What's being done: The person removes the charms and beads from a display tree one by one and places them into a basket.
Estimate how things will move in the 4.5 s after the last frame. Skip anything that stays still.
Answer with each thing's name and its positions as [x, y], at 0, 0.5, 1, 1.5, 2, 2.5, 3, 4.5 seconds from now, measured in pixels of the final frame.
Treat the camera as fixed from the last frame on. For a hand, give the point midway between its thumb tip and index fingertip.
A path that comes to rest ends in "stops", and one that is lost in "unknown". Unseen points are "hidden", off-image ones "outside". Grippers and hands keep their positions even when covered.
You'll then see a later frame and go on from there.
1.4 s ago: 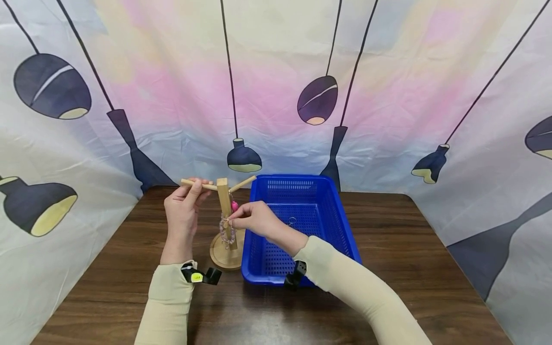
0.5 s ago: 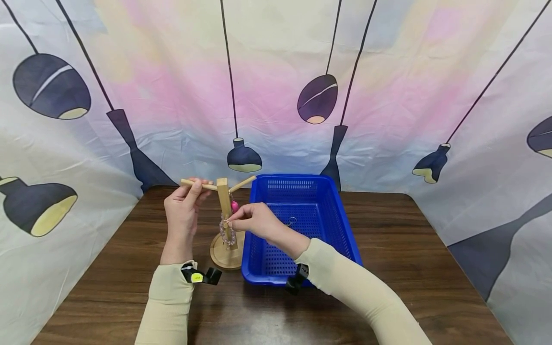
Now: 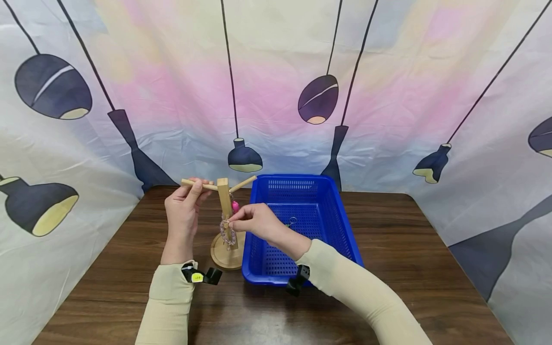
pale purple bead bracelet: [228, 233] [227, 234] [229, 235] [231, 238] [242, 232] [255, 225] [267, 224] [274, 232]
right hand: [222, 226] [222, 227] [223, 226] [224, 227] [235, 223] [248, 216] [261, 215] [267, 223]

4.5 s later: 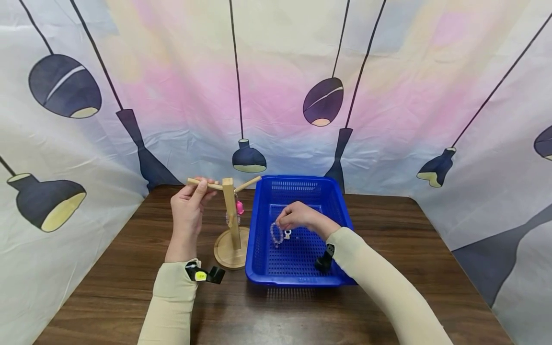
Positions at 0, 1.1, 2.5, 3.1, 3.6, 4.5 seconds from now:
pale purple bead bracelet: [277, 233] [288, 229] stops
right hand: [271, 224] [283, 221] [285, 223] [285, 224] [285, 225] [279, 202]

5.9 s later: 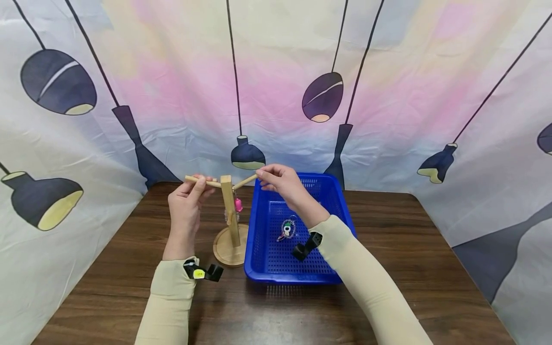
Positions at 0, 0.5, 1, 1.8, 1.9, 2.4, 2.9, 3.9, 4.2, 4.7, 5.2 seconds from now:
pink charm keychain: [238, 203] [239, 205] [239, 206] [239, 209] [240, 209] [237, 211] [235, 213] [228, 220] stops
left hand: [197, 177] [198, 174] [201, 169] [207, 167] [208, 167] [212, 167] [215, 167] [222, 167] [213, 164] [191, 180] [194, 197]
right hand: [249, 173] [249, 178] [249, 184] [246, 192] [246, 193] [241, 199] [231, 205] [212, 210] stops

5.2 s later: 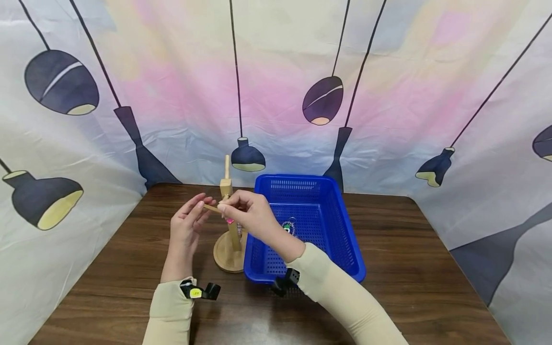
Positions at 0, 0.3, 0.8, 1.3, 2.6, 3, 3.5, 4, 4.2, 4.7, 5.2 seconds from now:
left hand: [195, 198] [196, 200] [205, 204] stops
right hand: [213, 210] [214, 209] [213, 209] [214, 209] [225, 194] [229, 196] [227, 197] [225, 198] stops

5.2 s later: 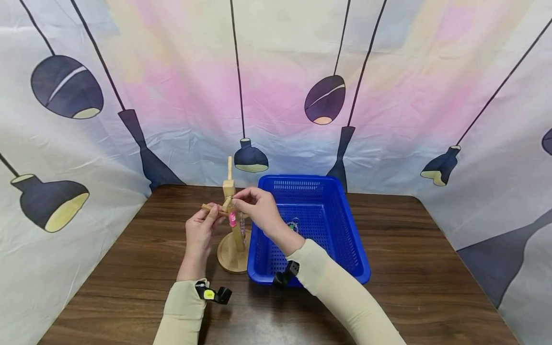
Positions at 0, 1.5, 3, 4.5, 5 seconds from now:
pink charm keychain: [232, 218] [230, 221] [229, 223] [227, 227] [227, 228]

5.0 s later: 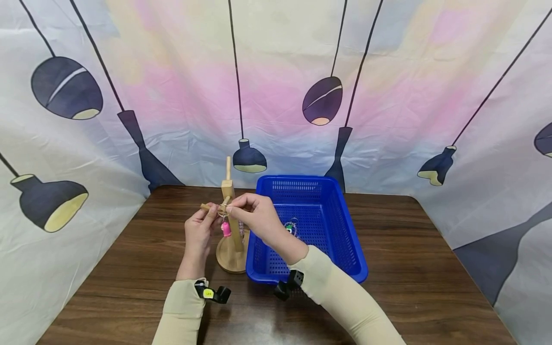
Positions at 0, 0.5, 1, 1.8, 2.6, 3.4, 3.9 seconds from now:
pink charm keychain: [226, 227] [226, 228] [226, 229] [230, 227] [240, 228] [257, 231] [269, 231]
right hand: [221, 210] [220, 210] [220, 210] [224, 207] [233, 209] [252, 214] [261, 216]

